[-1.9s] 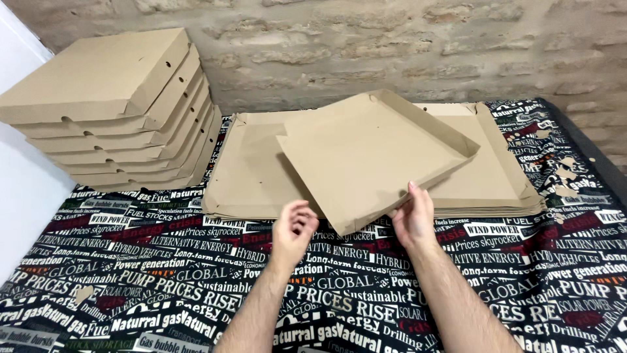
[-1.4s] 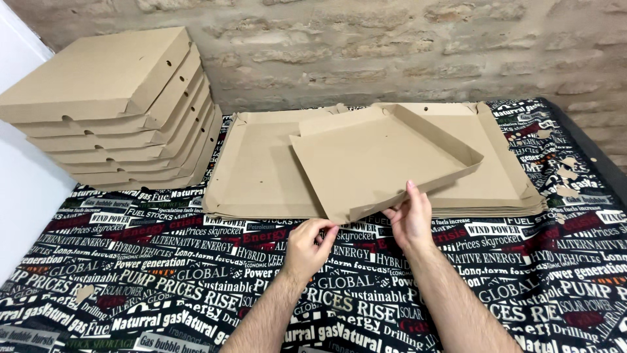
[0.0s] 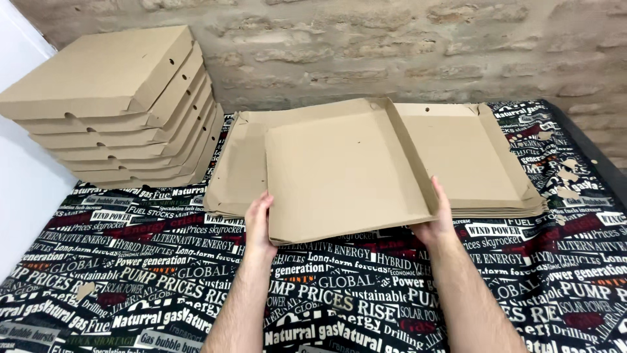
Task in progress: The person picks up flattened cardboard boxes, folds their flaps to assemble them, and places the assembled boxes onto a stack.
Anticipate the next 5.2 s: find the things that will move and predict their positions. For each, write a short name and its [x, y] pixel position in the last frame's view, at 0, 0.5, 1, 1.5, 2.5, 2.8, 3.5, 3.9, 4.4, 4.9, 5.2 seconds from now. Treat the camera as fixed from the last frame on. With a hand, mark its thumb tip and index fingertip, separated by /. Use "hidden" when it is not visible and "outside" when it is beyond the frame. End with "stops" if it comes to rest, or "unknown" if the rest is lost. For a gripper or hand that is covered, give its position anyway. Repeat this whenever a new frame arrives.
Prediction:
cardboard pizza box base: [345, 175] [310, 176] [288, 185] [290, 177] [277, 175] stops
cardboard pizza box lid: [460, 157] [460, 157] [460, 157] [449, 157] [469, 158] [469, 159] [452, 150] [383, 171] [374, 163] [403, 150] [404, 145]
left hand: [269, 198]/[269, 194] [233, 198]/[236, 200] [259, 199]/[232, 191] [326, 232]/[322, 215] [394, 182]/[394, 173] [399, 183]/[403, 175] [373, 192]/[364, 180] [289, 207]/[277, 197] [301, 203]/[287, 180] [338, 224]/[335, 223] [339, 223]/[335, 221]
right hand: [438, 176]/[411, 178] [383, 196]/[382, 184] [343, 236]/[349, 199] [413, 211]/[416, 201] [438, 182]/[439, 182] [431, 183]/[433, 182] [383, 211]/[390, 216] [449, 180]/[438, 179] [441, 178]/[426, 175] [416, 193]/[419, 185] [410, 193]/[414, 187]

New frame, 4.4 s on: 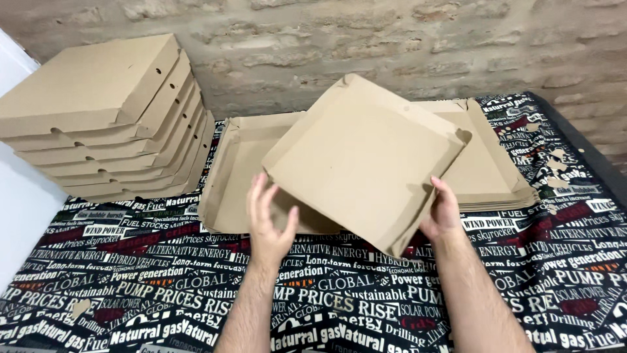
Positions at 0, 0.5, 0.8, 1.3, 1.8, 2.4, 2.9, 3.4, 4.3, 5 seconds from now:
cardboard pizza box lid: [364, 162] [391, 148] [392, 143] [388, 153] [371, 175] [388, 158] [387, 155] [374, 153] [366, 187] [380, 158]
left hand: [294, 205]/[279, 183] [333, 224]/[329, 223] [333, 223]/[329, 222] [324, 219]/[317, 216] [279, 213]/[281, 208] [352, 234]/[348, 230] [348, 230]/[345, 229] [321, 214]/[301, 195] [275, 205]/[270, 192] [360, 237]/[354, 229]
right hand: [432, 173]/[417, 171] [408, 189]/[411, 182] [402, 190]/[406, 183] [476, 190]/[414, 160] [451, 185]/[442, 191] [415, 183]/[412, 183] [413, 187]/[411, 184] [412, 187]/[410, 177] [452, 179]/[440, 181] [419, 179]/[420, 186]

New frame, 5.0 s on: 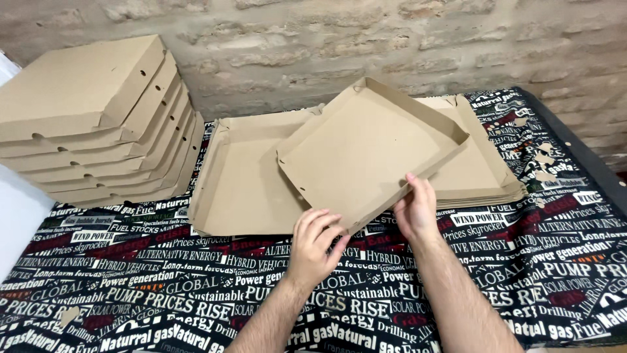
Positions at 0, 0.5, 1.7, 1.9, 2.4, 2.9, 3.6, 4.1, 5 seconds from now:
cardboard pizza box base: [250, 182] [250, 182] [256, 184] [259, 185] [260, 185] [265, 184] [263, 193] [263, 195] [240, 230]
cardboard pizza box lid: [370, 157] [369, 158] [409, 134] [426, 112] [384, 75] [293, 82] [250, 132] [249, 134] [260, 169]
left hand: [352, 236]/[346, 228] [341, 232]/[336, 228] [237, 233]/[197, 209] [226, 239]/[188, 221] [226, 232]/[204, 221] [237, 239]/[218, 233] [242, 240]/[223, 235] [243, 241]/[224, 236] [235, 237]/[206, 226]
right hand: [411, 177]/[411, 183] [409, 175]/[407, 175] [458, 166]/[451, 169] [463, 152]/[483, 154] [403, 108]/[412, 91] [324, 114]/[328, 84] [269, 141]/[266, 121] [266, 140]/[269, 126] [276, 211]/[267, 190]

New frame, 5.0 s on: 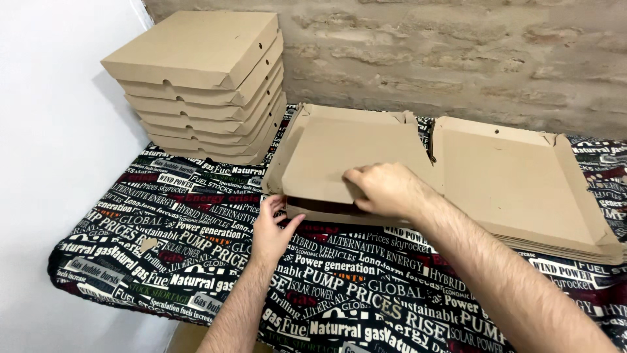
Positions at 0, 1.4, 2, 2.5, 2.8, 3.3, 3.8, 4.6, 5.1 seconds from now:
cardboard pizza box lid: [353, 159] [360, 169] [357, 170] [352, 162] [364, 145] [349, 118] [380, 206] [380, 212] [338, 137]
left hand: [305, 216]/[280, 199] [304, 222]/[296, 196] [294, 208]/[287, 204] [311, 196]/[287, 195] [344, 176]/[320, 171] [292, 155]/[283, 152] [339, 244]/[327, 224] [334, 246]/[318, 232] [280, 173]/[270, 162]
right hand: [358, 203]/[352, 180] [424, 226]/[430, 213] [417, 206]/[422, 214] [414, 212]/[420, 221] [441, 206]/[429, 215] [458, 192]/[447, 188] [477, 185]/[481, 193] [487, 186]/[480, 188] [483, 185]/[458, 189]

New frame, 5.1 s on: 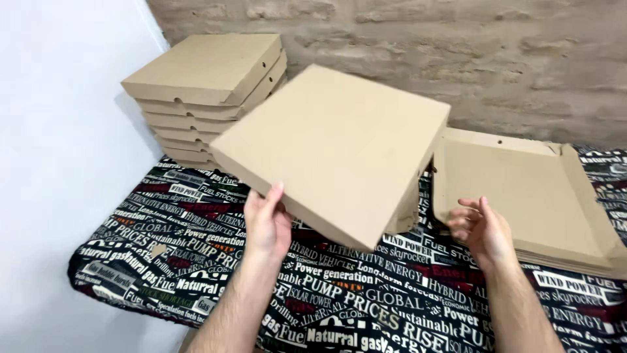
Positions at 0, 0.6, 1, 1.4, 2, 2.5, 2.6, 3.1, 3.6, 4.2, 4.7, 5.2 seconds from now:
cardboard pizza box lid: [335, 149] [174, 61] [196, 51] [198, 49] [205, 48] stops
cardboard pizza box base: [323, 157] [323, 157] [323, 157] [323, 157] [346, 167] [357, 161] [357, 158] [384, 170] [425, 188] [438, 180] [439, 179] [423, 200]
left hand: [279, 184]/[271, 174] [139, 73]/[137, 80] [160, 65]/[155, 88] [165, 66]/[164, 79] [371, 231]/[369, 220] [364, 205]/[364, 205] [364, 195]/[362, 195] [382, 220]/[383, 218] [406, 258]/[383, 241] [398, 245]/[395, 242] [362, 216]/[360, 213] [334, 207]/[323, 190]
right hand: [484, 196]/[460, 200] [455, 213]/[445, 217] [450, 223]/[442, 226] [445, 227]/[437, 229] [435, 224]/[433, 224] [436, 222]/[433, 224] [440, 220]/[435, 222] [463, 207]/[441, 210] [456, 211]/[449, 217] [454, 212]/[452, 213] [528, 225]/[477, 204] [490, 205]/[475, 203]

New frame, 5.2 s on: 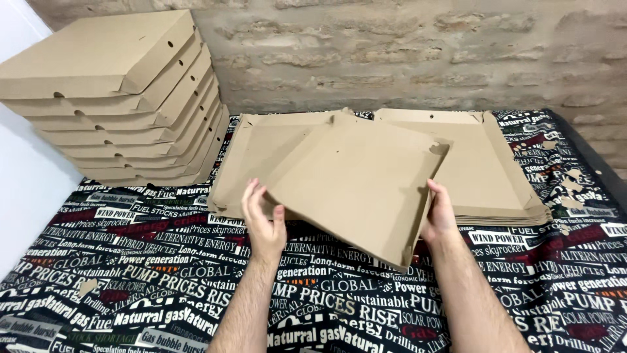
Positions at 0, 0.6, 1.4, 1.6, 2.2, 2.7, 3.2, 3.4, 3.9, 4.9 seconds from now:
cardboard pizza box base: [358, 186] [382, 167] [386, 159] [386, 159] [361, 181] [378, 158] [381, 161] [379, 157] [373, 162] [378, 163]
left hand: [277, 206]/[265, 189] [342, 230]/[332, 229] [335, 222]/[332, 222] [342, 227]/[331, 212] [280, 212]/[276, 211] [343, 238]/[337, 211] [339, 225]/[337, 224] [335, 223]/[333, 220] [341, 225]/[334, 217] [355, 238]/[348, 226]
right hand: [426, 178]/[415, 179] [418, 181]/[414, 181] [410, 188]/[408, 184] [410, 189]/[408, 184] [448, 159]/[417, 186] [400, 185]/[401, 188] [404, 185]/[403, 186] [394, 190]/[396, 185] [389, 187]/[386, 184] [398, 185]/[400, 183]

